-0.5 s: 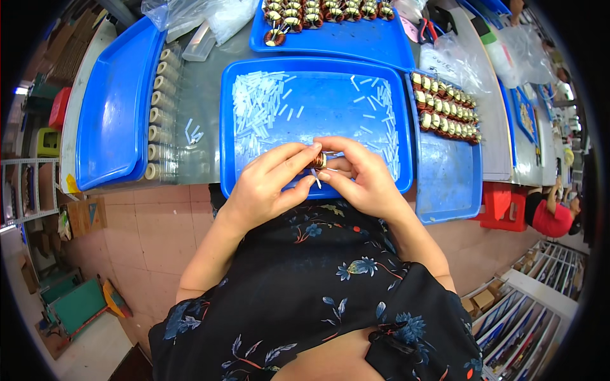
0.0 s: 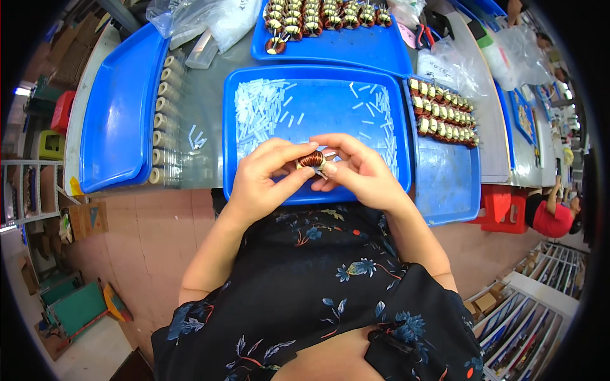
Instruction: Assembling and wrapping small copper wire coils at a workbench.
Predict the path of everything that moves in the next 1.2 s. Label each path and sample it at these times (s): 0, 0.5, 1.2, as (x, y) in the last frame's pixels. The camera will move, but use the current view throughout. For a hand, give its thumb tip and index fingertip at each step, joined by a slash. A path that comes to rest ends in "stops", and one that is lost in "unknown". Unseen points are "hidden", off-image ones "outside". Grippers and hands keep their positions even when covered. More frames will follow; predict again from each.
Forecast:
left hand: (305, 173)/(310, 141) (311, 153)/(309, 148) (304, 156)/(302, 158)
right hand: (325, 171)/(313, 138) (320, 166)/(310, 143) (309, 160)/(292, 173)

